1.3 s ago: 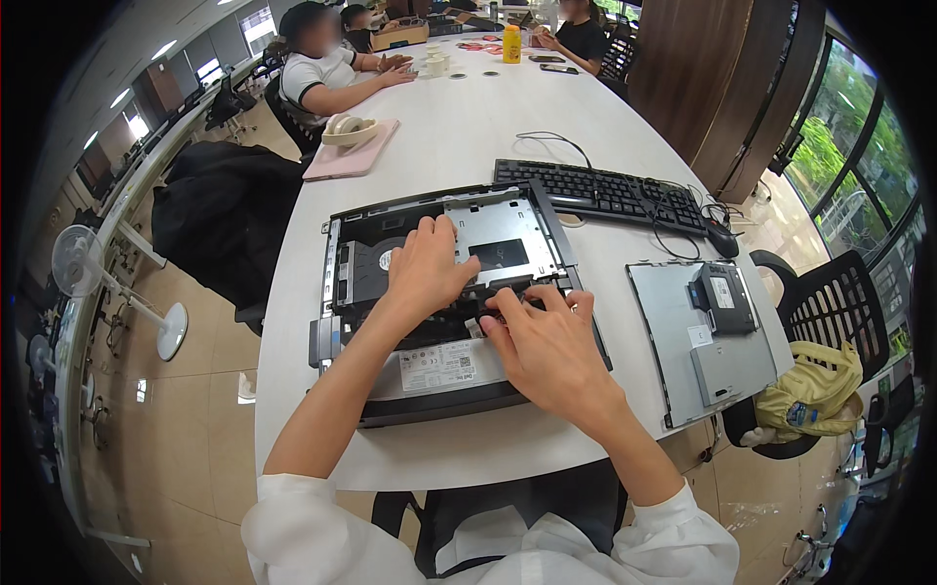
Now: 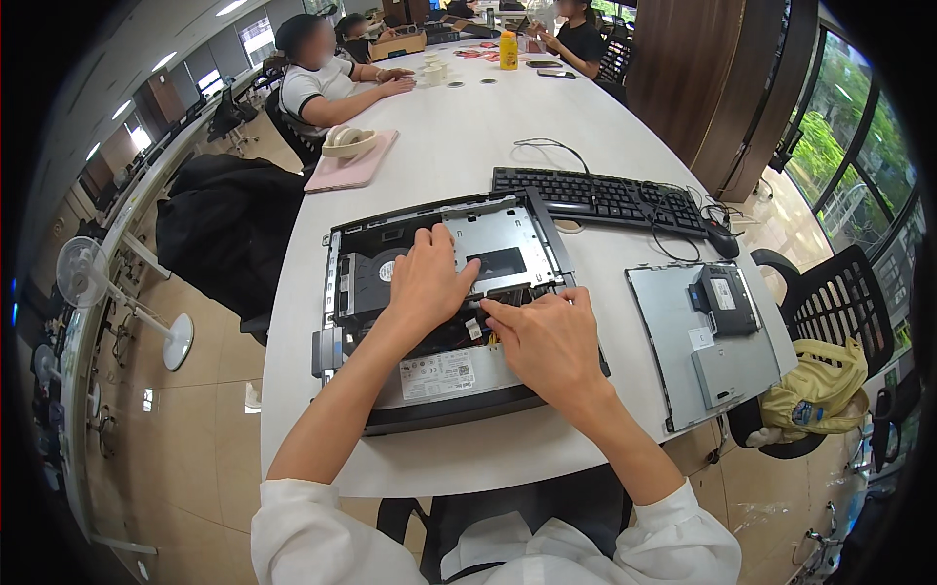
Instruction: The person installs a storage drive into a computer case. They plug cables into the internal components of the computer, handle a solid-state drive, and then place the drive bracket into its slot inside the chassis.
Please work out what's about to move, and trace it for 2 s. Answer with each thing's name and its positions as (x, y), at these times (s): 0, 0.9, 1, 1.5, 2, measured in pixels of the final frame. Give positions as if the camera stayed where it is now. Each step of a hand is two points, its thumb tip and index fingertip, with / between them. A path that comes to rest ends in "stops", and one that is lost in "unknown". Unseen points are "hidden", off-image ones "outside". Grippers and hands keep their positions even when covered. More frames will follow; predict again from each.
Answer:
left hand: (472, 267)/(443, 247) (474, 279)/(446, 275) (479, 279)/(446, 274) (484, 278)/(443, 288) (486, 283)/(439, 265)
right hand: (502, 323)/(493, 311) (496, 328)/(489, 305) (498, 326)/(492, 302) (544, 229)/(544, 201) (525, 250)/(532, 229)

